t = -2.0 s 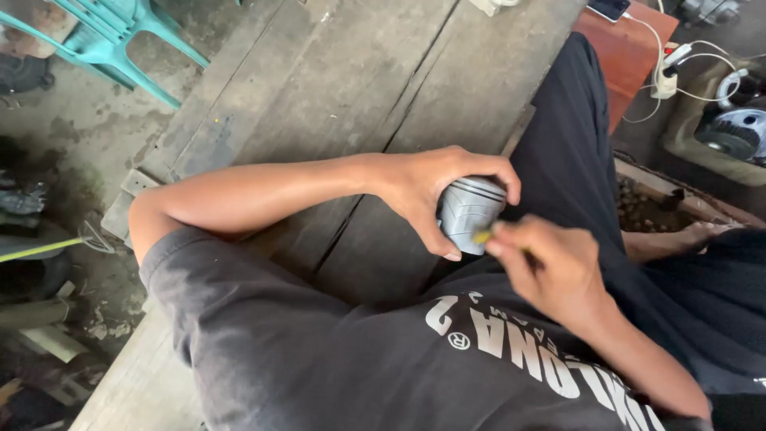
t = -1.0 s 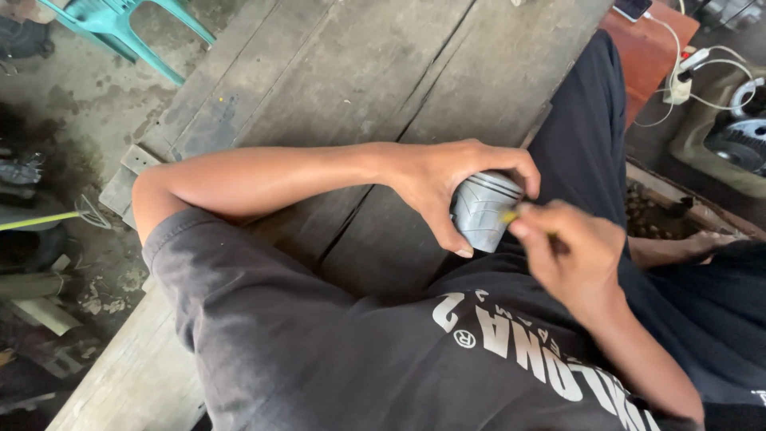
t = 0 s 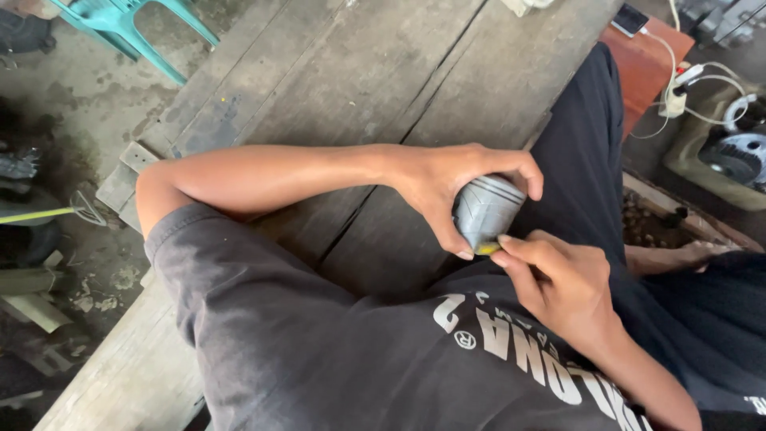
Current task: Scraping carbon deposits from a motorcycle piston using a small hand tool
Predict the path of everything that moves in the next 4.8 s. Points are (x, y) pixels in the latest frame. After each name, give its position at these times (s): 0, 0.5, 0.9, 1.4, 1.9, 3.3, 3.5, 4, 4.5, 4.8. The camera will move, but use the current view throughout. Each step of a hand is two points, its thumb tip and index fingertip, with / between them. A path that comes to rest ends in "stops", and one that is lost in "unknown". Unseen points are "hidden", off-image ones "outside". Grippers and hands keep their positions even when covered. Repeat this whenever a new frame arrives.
small yellow-handled brush: (531, 257) (541, 253) (554, 242) (539, 257) (536, 260) (541, 256) (550, 249) (557, 240) stops
right hand: (502, 254)/(507, 245) (511, 241)/(518, 238) (523, 228)/(532, 222) (507, 247)/(513, 236) (507, 254)/(513, 245) (512, 250)/(519, 241) (520, 240)/(526, 235) (527, 231)/(534, 223) stops

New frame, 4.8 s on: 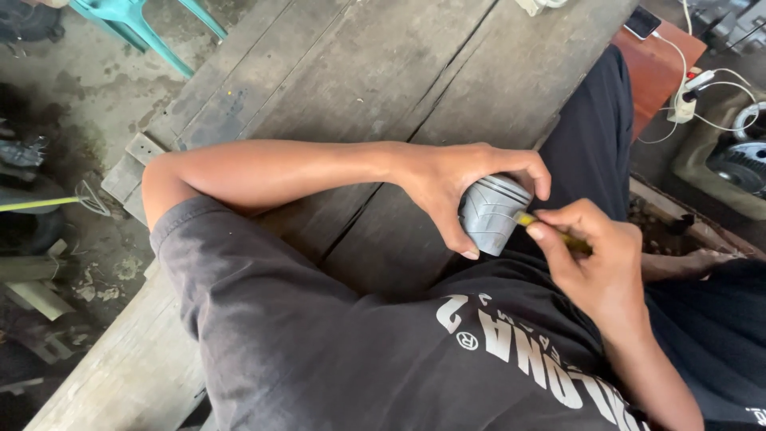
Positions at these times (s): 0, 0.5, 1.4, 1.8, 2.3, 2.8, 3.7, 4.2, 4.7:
small yellow-handled brush: (567, 239) (564, 247) (564, 235) (554, 257) (558, 256) (566, 246) (555, 265) (565, 258) (571, 245)
right hand: (537, 230)/(546, 222) (529, 238)/(538, 235) (537, 227)/(548, 227) (515, 254)/(530, 250) (515, 250)/(533, 248) (527, 235)/(542, 237) (510, 260)/(528, 258) (520, 253)/(534, 255) (531, 234)/(545, 234)

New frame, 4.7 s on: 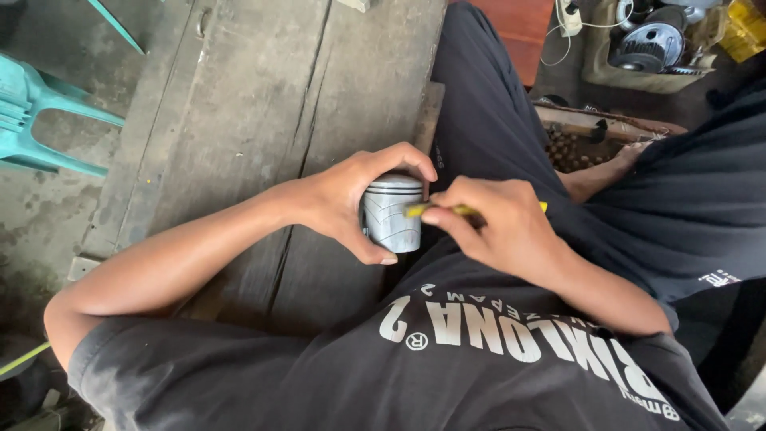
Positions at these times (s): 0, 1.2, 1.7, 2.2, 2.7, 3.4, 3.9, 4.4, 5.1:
small yellow-handled brush: (470, 211) (471, 228) (474, 214) (474, 213) (467, 230) (471, 218) (471, 217) (470, 214) (465, 232)
right hand: (433, 215)/(443, 211) (427, 240)/(437, 234) (434, 222)/(446, 216) (431, 222)/(445, 218) (424, 244)/(437, 239) (430, 226)/(442, 222) (428, 225)/(441, 222) (432, 219)/(444, 214) (421, 245)/(432, 235)

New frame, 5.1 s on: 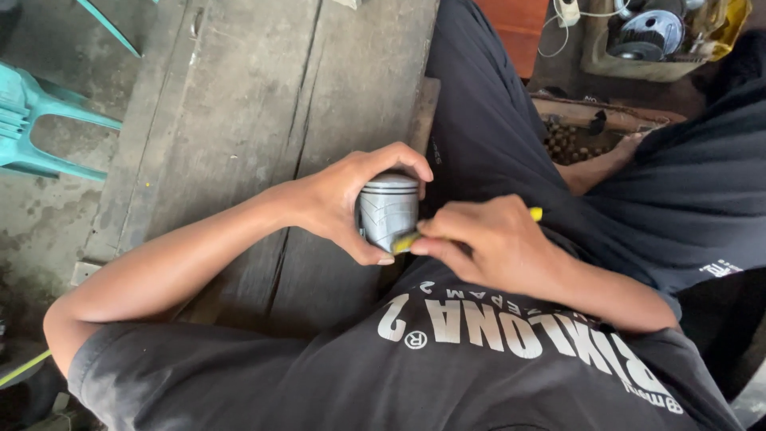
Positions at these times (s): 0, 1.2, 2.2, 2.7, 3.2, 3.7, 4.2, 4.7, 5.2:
small yellow-handled brush: (464, 231) (472, 212) (474, 214) (474, 207) (469, 217) (473, 208) (471, 221) stops
right hand: (420, 244)/(431, 235) (431, 218)/(443, 215) (431, 222)/(445, 218) (433, 212)/(446, 208) (427, 227)/(441, 218) (432, 212)/(445, 209) (427, 233)/(443, 228) stops

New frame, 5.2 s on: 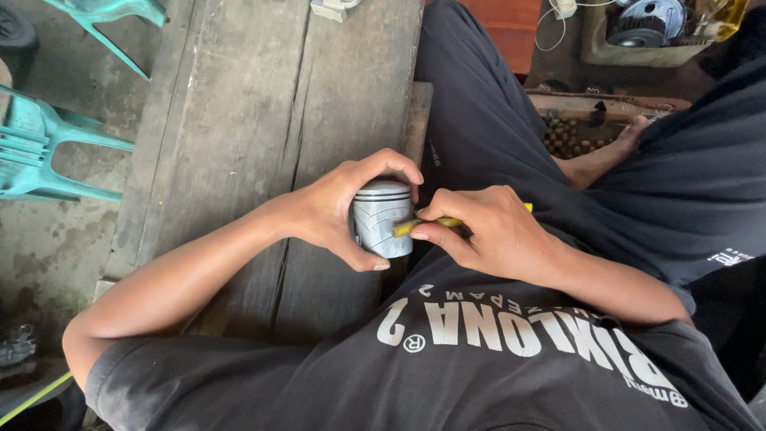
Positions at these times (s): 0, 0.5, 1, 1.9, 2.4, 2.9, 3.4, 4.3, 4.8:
small yellow-handled brush: (460, 220) (460, 225) (453, 236) (458, 215) (456, 219) (452, 231) (455, 229) (460, 216) (457, 223)
right hand: (421, 235)/(433, 226) (415, 242)/(431, 234) (414, 256)/(426, 248) (417, 227)/(427, 221) (415, 233)/(427, 230) (410, 249)/(422, 240) (413, 243)/(426, 236) (421, 228)/(429, 219) (414, 235)/(426, 229)

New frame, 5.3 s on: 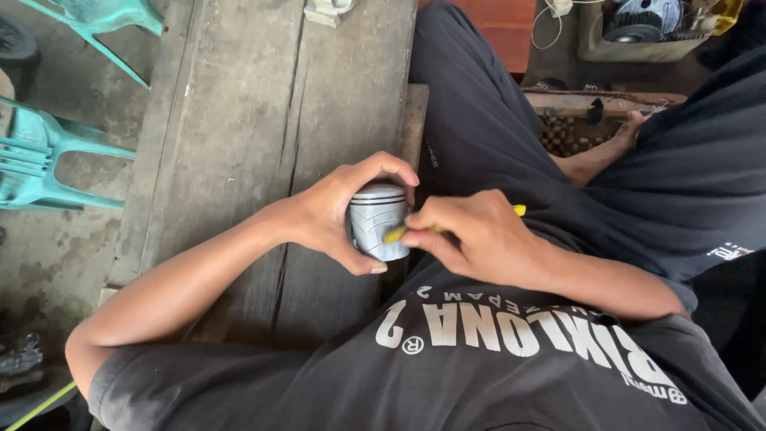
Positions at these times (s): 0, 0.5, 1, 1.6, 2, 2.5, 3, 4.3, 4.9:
right hand: (412, 239)/(420, 228) (413, 255)/(420, 244) (412, 252)/(421, 239) (414, 228)/(425, 220) (411, 240)/(423, 233) (412, 241)/(422, 235) (412, 238)/(422, 230) (416, 226)/(427, 217) (413, 250)/(423, 239)

